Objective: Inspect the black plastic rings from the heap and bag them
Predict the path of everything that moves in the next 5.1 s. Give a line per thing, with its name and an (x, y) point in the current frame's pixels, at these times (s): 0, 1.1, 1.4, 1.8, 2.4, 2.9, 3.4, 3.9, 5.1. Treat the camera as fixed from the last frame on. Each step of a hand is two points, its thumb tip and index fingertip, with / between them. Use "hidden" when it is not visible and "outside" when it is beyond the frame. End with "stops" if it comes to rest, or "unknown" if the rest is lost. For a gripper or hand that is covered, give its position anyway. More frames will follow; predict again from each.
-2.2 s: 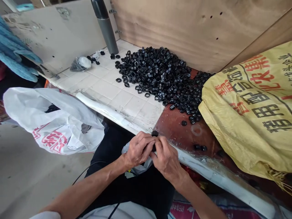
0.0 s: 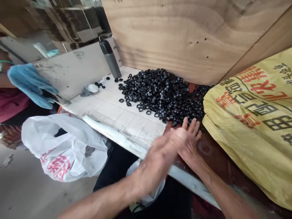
black plastic rings: hidden hidden (176, 137) (176, 136) (168, 132) stops
left hand: (170, 161)/(176, 153) (170, 135)/(163, 119) (166, 130)/(170, 127) (161, 129)/(163, 129) (165, 135)/(168, 128) (164, 134)/(163, 127) (166, 135)/(164, 127) (166, 136)/(162, 130) (165, 135)/(164, 134)
right hand: (175, 127)/(187, 119) (195, 124)/(190, 119) (180, 138)/(178, 137) (178, 138)/(176, 137) (174, 134)/(171, 131) (172, 133)/(171, 128) stops

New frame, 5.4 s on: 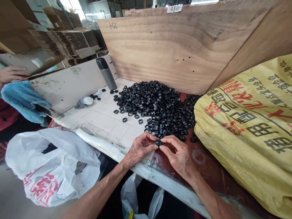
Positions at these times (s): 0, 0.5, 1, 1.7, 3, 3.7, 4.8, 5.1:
black plastic rings: (159, 142) (159, 144) (159, 142) (158, 143) (163, 167) stops
black plastic rings: hidden hidden hidden hidden (166, 144) (162, 142) (159, 144) (159, 143)
right hand: (163, 145)/(161, 143) (162, 145)/(160, 144) (163, 144)/(160, 144) (161, 146)/(161, 146) (177, 145)/(173, 144) (168, 141)/(167, 138) (163, 145)/(160, 143) (164, 144)/(160, 142)

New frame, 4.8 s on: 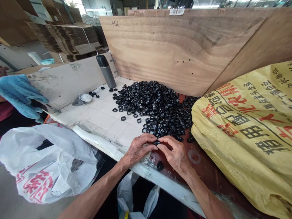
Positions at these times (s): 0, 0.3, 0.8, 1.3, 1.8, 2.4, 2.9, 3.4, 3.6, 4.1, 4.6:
black plastic rings: (156, 143) (157, 142) (156, 144) (157, 143) (156, 143) (156, 142) (157, 141) (157, 141) (156, 141) (151, 150) (155, 162)
left hand: (156, 148)/(157, 141) (156, 147)/(157, 140) (156, 149)/(157, 143) (156, 147)/(158, 142) (155, 147)/(157, 144) (156, 145)/(155, 142) (156, 146)/(156, 142) (156, 146)/(156, 141) (155, 145)/(154, 141) (159, 150)/(157, 150) (158, 145)/(161, 145)
right hand: (160, 144)/(158, 142) (161, 143)/(157, 141) (161, 142)/(158, 145) (161, 143)/(161, 150) (160, 142)/(160, 152) (159, 141)/(158, 146) (159, 142)/(158, 144) (160, 142)/(158, 144) (159, 143)/(158, 143) (169, 140)/(173, 142) (169, 144)/(168, 144)

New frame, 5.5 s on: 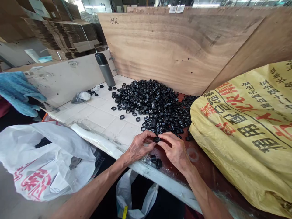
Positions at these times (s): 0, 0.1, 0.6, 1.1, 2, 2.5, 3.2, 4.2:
black plastic rings: (156, 139) (156, 140) (157, 140) (156, 141) (155, 139) (156, 139) (158, 145) (160, 158)
left hand: (154, 143)/(156, 138) (154, 143)/(156, 137) (155, 143)/(158, 138) (154, 143)/(157, 138) (153, 142)/(156, 136) (154, 141)/(156, 138) (155, 146)/(161, 145) (161, 148)/(162, 139)
right hand: (161, 140)/(157, 138) (160, 141)/(157, 138) (160, 141)/(157, 140) (159, 140)/(159, 136) (159, 142)/(157, 139) (159, 140)/(158, 138) (160, 140)/(161, 145) (178, 141)/(174, 136)

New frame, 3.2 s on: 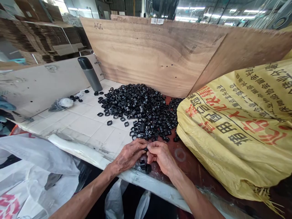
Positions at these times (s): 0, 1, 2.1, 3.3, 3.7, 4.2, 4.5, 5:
black plastic rings: (146, 149) (141, 164) stops
black plastic rings: hidden (163, 140) (146, 142) (145, 143) (145, 144) stops
left hand: (143, 151)/(149, 149) (150, 151)/(150, 142) (146, 147)/(145, 140) (146, 148)/(147, 142) stops
right hand: (147, 144)/(149, 149) (167, 143)/(162, 138) (150, 144)/(149, 139) (148, 143)/(151, 150) (149, 145)/(148, 144) (149, 142)/(149, 138) (149, 142)/(149, 143) (152, 139)/(149, 140)

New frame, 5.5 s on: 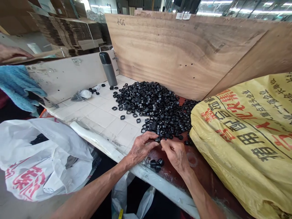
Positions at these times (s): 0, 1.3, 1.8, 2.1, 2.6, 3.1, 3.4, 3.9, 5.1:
black plastic rings: (159, 140) (158, 160) stops
left hand: (158, 143)/(158, 137) (160, 145)/(162, 142) (155, 144)/(161, 141) (158, 144)/(162, 141) (161, 147)/(164, 140) (160, 142)/(160, 136) (161, 144)/(160, 138) stops
right hand: (162, 141)/(163, 150) (168, 144)/(162, 140) (167, 146)/(165, 142) (168, 147)/(165, 142) (165, 146)/(163, 146) (165, 142)/(164, 138) (161, 142)/(162, 139) (163, 141)/(160, 141) (163, 142)/(159, 138)

